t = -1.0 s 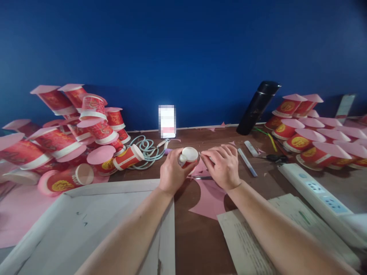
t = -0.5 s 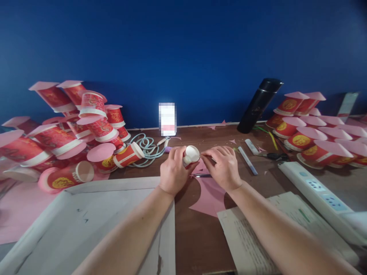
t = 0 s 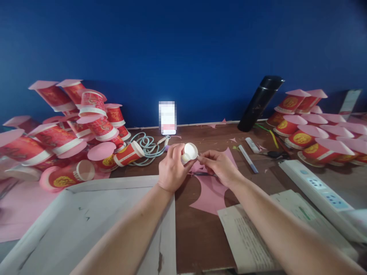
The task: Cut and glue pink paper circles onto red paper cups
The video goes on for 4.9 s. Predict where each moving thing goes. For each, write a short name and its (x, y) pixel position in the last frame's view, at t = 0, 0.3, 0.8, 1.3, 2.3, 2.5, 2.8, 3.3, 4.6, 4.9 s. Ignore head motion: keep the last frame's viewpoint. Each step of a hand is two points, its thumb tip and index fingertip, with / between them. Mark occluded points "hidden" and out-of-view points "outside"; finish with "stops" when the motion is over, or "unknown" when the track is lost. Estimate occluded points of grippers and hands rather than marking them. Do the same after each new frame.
left hand: (196, 159)/(184, 145) (196, 160)/(184, 145) (196, 161)/(186, 145) (196, 163)/(189, 146) (197, 164)/(191, 148) (197, 165)/(192, 149) (198, 165)/(191, 149) (196, 163)/(189, 149) (193, 164)/(190, 147) (194, 163)/(190, 150)
right hand: (197, 157)/(201, 162) (197, 160)/(201, 164) (197, 164)/(202, 166) (198, 164)/(202, 166) (199, 165)/(205, 167) (199, 165)/(205, 167) (199, 165)/(205, 167) (200, 162)/(203, 166) (199, 157)/(203, 165) (198, 157)/(201, 166)

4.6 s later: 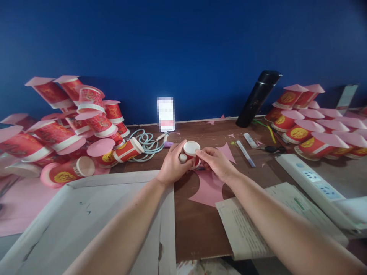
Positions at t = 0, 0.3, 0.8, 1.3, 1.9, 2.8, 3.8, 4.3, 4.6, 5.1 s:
purple and white glue stick: (183, 157) (182, 157) (179, 155) (181, 156) (181, 156) (192, 155) (193, 160) stops
left hand: (192, 159)/(188, 142) (192, 158)/(188, 145) (192, 155)/(182, 144) (191, 156)/(187, 146) (193, 155)/(173, 132) (190, 160)/(192, 153) (193, 159)/(192, 153) (194, 160)/(192, 156) (191, 160)/(192, 157) (190, 162)/(192, 161)
right hand: (197, 151)/(201, 160) (197, 152)/(199, 161) (194, 155)/(199, 164) (203, 144)/(201, 159) (203, 146)/(202, 158) (194, 162)/(193, 152) (198, 160)/(191, 153) (199, 161)/(192, 155) (199, 162)/(192, 155) (199, 159)/(193, 157)

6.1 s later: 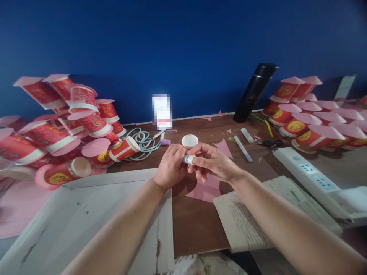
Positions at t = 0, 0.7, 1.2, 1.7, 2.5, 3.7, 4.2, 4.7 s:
red paper cup: (190, 144) (190, 144) (190, 146) (191, 148) (194, 152) (193, 148) (191, 150) (184, 149)
purple and white glue stick: (189, 159) (175, 148) (183, 148) (184, 152) (188, 160) (188, 161) (193, 164) (197, 167)
left hand: (189, 160)/(187, 161) (187, 147)/(179, 136) (194, 147)/(190, 143) unknown
right hand: (194, 159)/(191, 156) (206, 137)/(209, 140) (202, 142)/(206, 146) (202, 142)/(206, 145) (204, 150)/(200, 145) (206, 141)/(201, 138) (202, 147)/(199, 142) (201, 145)/(200, 144)

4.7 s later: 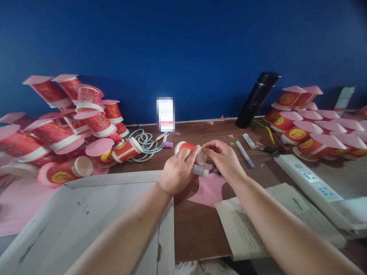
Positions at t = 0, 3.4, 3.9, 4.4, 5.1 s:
purple and white glue stick: (200, 171) (179, 155) (181, 155) (180, 154) (166, 143)
left hand: (190, 163)/(198, 147) (187, 157)/(181, 140) (188, 156)/(182, 141) (188, 156)/(180, 140) (176, 143)/(166, 144)

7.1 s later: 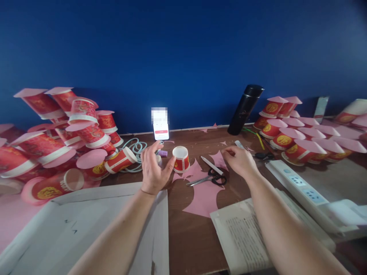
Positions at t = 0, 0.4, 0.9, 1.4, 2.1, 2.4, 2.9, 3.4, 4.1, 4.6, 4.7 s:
red paper cup: (181, 159) (181, 159) (181, 159) (181, 159) (184, 157) (185, 156) (186, 157) (185, 156) (186, 172) (186, 176) (186, 176)
white pen: (212, 166) (212, 166) (212, 166) (214, 150) (212, 171) (218, 165) (226, 152) (213, 165) (215, 152) (223, 149) (216, 153)
black-handled scissors: (209, 178) (209, 178) (209, 178) (209, 178) (207, 177) (213, 166) (223, 157) (240, 153) stops
large pink paper scrap: (204, 195) (204, 195) (204, 195) (204, 195) (204, 195) (204, 195) (204, 195) (204, 195) (199, 173) (193, 190) (193, 190)
left hand: (174, 158)/(161, 141) (171, 158)/(163, 143) (143, 149)/(135, 138) (182, 167)/(181, 152) (191, 161)/(179, 141) (191, 160)/(178, 141) (193, 163)/(178, 143) (191, 163)/(174, 143) (192, 178)/(179, 154) (191, 180)/(180, 157) (191, 180)/(181, 157)
right hand: (223, 152)/(223, 153) (237, 145)/(236, 146) (212, 166)/(211, 157) (218, 161)/(215, 159) (220, 178)/(217, 173) (222, 172)/(224, 168) (226, 157)/(227, 155) (213, 169)/(217, 177) (208, 157)/(205, 153) (221, 154)/(217, 150) (215, 157)/(211, 151)

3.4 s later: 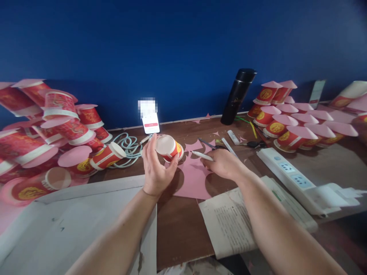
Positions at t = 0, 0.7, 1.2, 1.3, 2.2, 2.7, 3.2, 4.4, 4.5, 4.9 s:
red paper cup: (170, 148) (172, 165) (173, 168) (173, 168) (162, 159) (180, 160) (184, 163) (179, 166) stops
white pen: (202, 156) (205, 144) (213, 139) (206, 144) (208, 146) (210, 143) (212, 141) (194, 142) (195, 143) (200, 144)
large pink paper scrap: (193, 178) (189, 165) (183, 182) stops
left hand: (178, 155)/(157, 135) (179, 170)/(164, 146) (179, 173)/(166, 149) (179, 172)/(167, 149) (171, 166)/(148, 143) (187, 166)/(173, 142) (189, 169)/(178, 145) (152, 162)/(163, 147) (156, 163)/(169, 150) (171, 165)/(183, 157)
right hand: (203, 160)/(207, 167) (198, 148)/(195, 145) (211, 145)/(208, 141) (205, 148)/(201, 142) (208, 150)/(205, 145) (205, 142)/(203, 146) (212, 143)/(206, 133) (209, 140)/(203, 133) (206, 145)/(202, 133) (206, 140)/(201, 139)

